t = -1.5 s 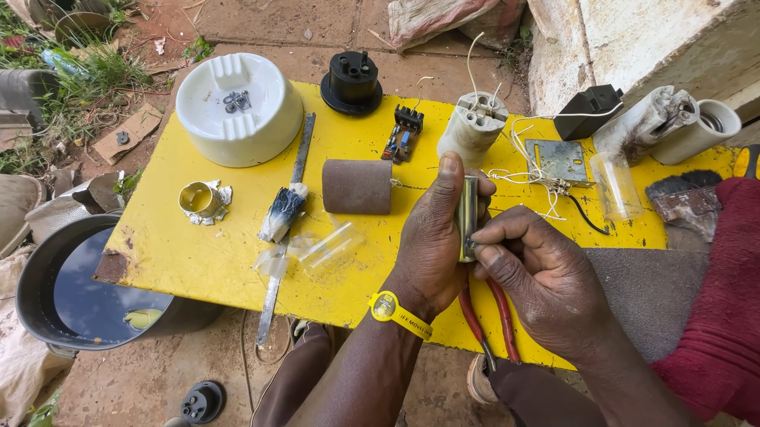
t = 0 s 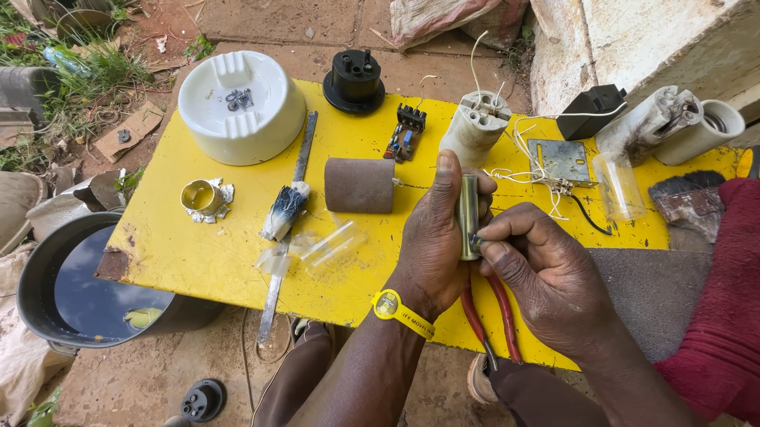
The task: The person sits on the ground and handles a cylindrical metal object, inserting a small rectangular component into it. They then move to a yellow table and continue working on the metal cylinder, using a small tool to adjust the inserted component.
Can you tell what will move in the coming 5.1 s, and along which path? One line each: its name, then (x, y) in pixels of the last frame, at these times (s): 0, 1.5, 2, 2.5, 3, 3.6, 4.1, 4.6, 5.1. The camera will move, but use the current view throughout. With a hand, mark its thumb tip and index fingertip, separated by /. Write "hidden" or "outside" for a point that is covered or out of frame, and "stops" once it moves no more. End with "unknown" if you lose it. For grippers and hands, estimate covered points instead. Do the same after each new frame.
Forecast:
shiny metal cylinder: (468, 217) (466, 217) (462, 218) (463, 214) (449, 220) (448, 227) (453, 223) stops
small flat blade tool with blue and orange markings: (476, 242) hidden hidden (474, 244) (484, 248) (490, 282) (491, 278) (488, 261) (496, 280)
left hand: (438, 158)/(491, 190) (435, 159)/(488, 193) (430, 159)/(484, 193) (432, 156)/(483, 189) (424, 166)/(454, 192) (397, 158)/(449, 206) (411, 156)/(459, 196) (409, 154)/(457, 193) (409, 158)/(458, 189)
right hand: (492, 256)/(486, 242) (484, 262)/(478, 249) (482, 264)/(477, 252) (489, 257)/(483, 242) (498, 262)/(493, 244) (491, 276)/(491, 260) (491, 274)/(494, 258) (494, 275)/(487, 243) (496, 270)/(496, 243)

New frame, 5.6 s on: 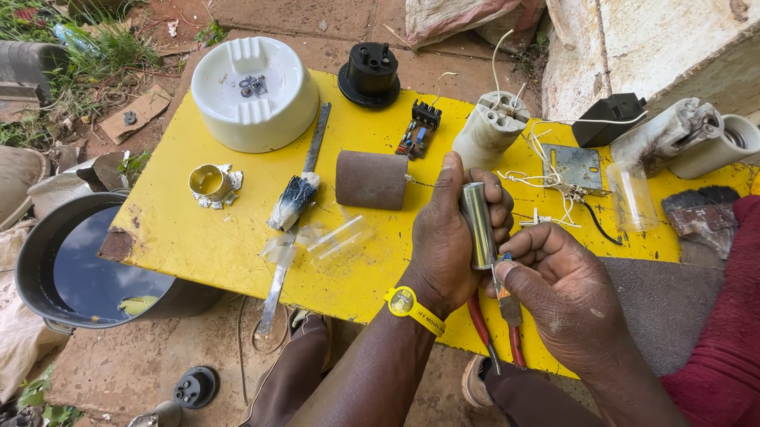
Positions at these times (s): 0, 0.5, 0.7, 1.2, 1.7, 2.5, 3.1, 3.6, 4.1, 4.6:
shiny metal cylinder: (479, 225) (484, 221) (482, 220) (490, 220) (492, 221) (491, 223) (496, 221) (485, 223) (484, 222) (471, 222)
small flat blade tool with blue and orange markings: (507, 291) (510, 289) (506, 289) (514, 286) (512, 288) (515, 287) (509, 286) (513, 282) (515, 284) (526, 273)
left hand: (447, 155)/(490, 197) (456, 156)/(499, 189) (455, 154)/(494, 188) (468, 156)/(498, 183) (475, 157)/(502, 183) (477, 158)/(501, 185) (485, 156)/(510, 188) (460, 154)/(500, 190) (465, 155)/(501, 189) (452, 154)/(481, 193)
right hand: (508, 278)/(509, 256) (511, 275)/(518, 254) (506, 276)/(514, 255) (519, 272)/(526, 250) (516, 276)/(521, 254) (519, 274)/(528, 252) (514, 279)/(520, 257) (519, 270)/(520, 245) (517, 273)/(518, 249) (548, 255)/(537, 240)

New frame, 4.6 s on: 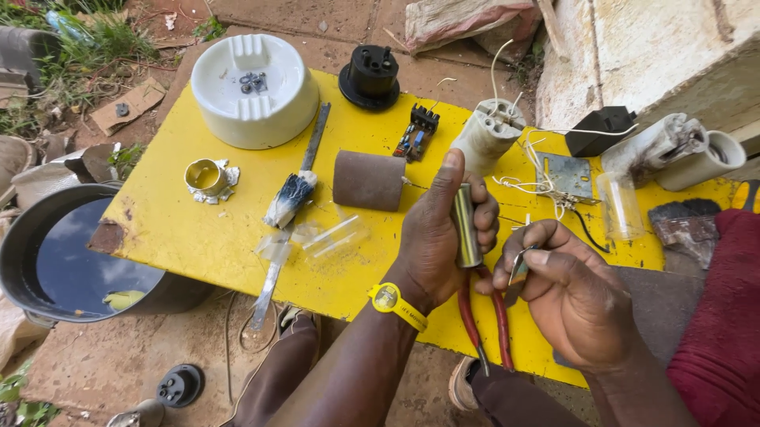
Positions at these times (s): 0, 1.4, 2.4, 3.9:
shiny metal cylinder: (465, 224) (479, 216) (482, 210) (486, 210)
small flat blade tool with blue and orange markings: (518, 275) (512, 263) (487, 281) (493, 275)
left hand: (448, 157)/(475, 196) (447, 158)/(501, 175) (452, 152)/(511, 166) (452, 150)/(515, 161)
right hand: (539, 259)/(529, 244) (516, 265)/(511, 243) (496, 267)/(493, 257) (502, 263)/(498, 250)

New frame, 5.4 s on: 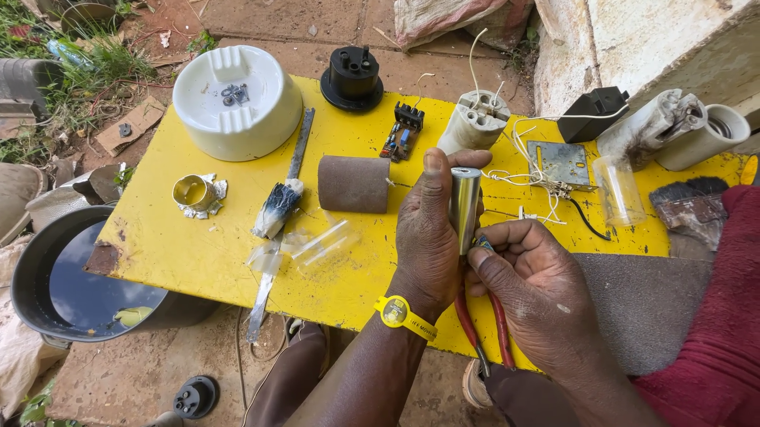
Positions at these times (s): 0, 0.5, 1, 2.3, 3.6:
shiny metal cylinder: (465, 210) (464, 209) (460, 213) (474, 198) (496, 200)
small flat blade tool with blue and orange markings: (482, 247) (492, 259) (514, 252) hidden hidden
left hand: (425, 160)/(484, 160) (424, 156)/(488, 160) (440, 162)/(459, 169) (480, 186)/(470, 156) (479, 188)/(477, 164)
right hand: (482, 265)/(482, 246) (492, 281)/(495, 257) (515, 273)/(519, 248) (521, 251)/(521, 218) (577, 246)/(574, 230)

